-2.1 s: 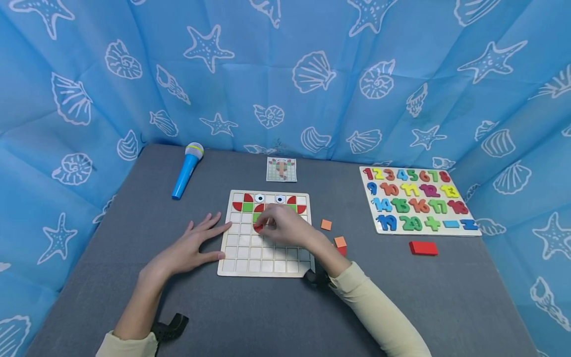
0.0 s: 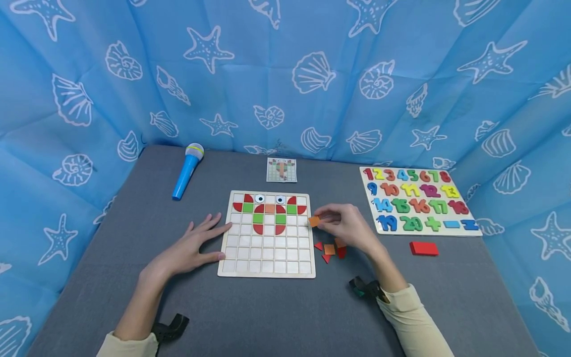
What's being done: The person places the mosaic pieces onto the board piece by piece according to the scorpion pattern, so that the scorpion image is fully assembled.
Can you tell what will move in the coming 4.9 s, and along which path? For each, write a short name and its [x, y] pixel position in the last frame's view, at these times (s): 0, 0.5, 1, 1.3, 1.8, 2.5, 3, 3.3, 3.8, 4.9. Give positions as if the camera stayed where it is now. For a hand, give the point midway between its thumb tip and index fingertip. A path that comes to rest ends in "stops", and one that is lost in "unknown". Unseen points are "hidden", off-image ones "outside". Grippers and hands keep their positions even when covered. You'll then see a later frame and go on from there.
orange square tile: [314, 221] [282, 219] [269, 218] stops
orange square tile: [329, 249] [329, 249] [329, 249] [329, 249] [329, 249] [329, 248] [327, 242] [310, 234] [280, 228] [268, 229]
right hand: [322, 221] [291, 220] [277, 220] [280, 221] [308, 230] [333, 249] [329, 244] [315, 234] [286, 228] [302, 234]

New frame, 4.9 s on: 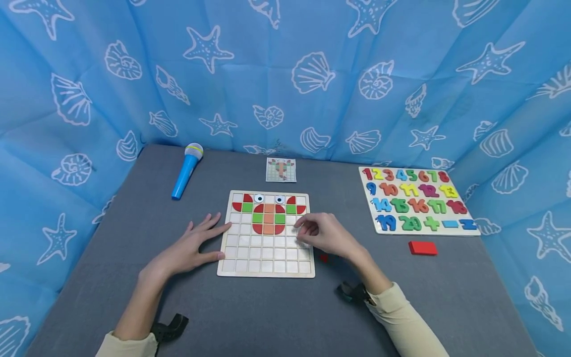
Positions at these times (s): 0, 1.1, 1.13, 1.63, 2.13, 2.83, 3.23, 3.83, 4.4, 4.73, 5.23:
orange square tile: hidden [344, 243] [344, 243] [352, 245] [346, 243] [296, 235] [271, 236] [268, 240] stops
right hand: [302, 234] [348, 245] [349, 245] [355, 247] [349, 242] [302, 235] [278, 238] [277, 242] [328, 248] [343, 253] [338, 255]

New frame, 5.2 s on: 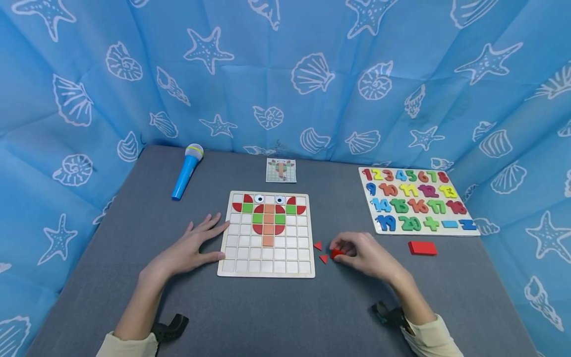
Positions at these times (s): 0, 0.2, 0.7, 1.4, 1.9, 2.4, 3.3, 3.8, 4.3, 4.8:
red quarter-circle tile: [336, 254] [326, 254] [293, 250] [267, 252] stops
red triangle tile: [319, 246] [319, 246] [319, 246] [319, 246] [318, 246] [318, 247] [320, 241] [293, 249] [280, 256] [278, 256]
right hand: [338, 255] [329, 254] [299, 254] [274, 256] [287, 250] [324, 251] [326, 244] [298, 250] [283, 254] [283, 254]

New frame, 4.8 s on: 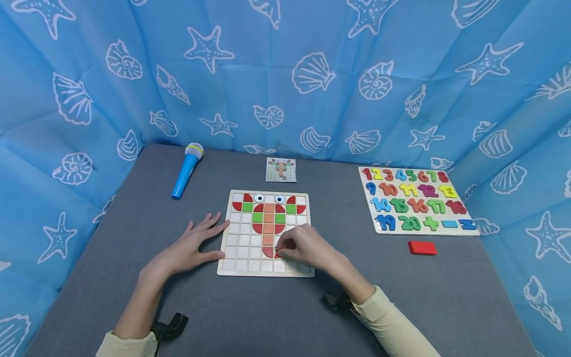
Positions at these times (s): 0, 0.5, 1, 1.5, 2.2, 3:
red triangle tile: hidden hidden [324, 258] [325, 260] [289, 264] [277, 264]
right hand: [283, 254] [293, 254] [328, 259] [329, 262] [296, 265] [284, 265]

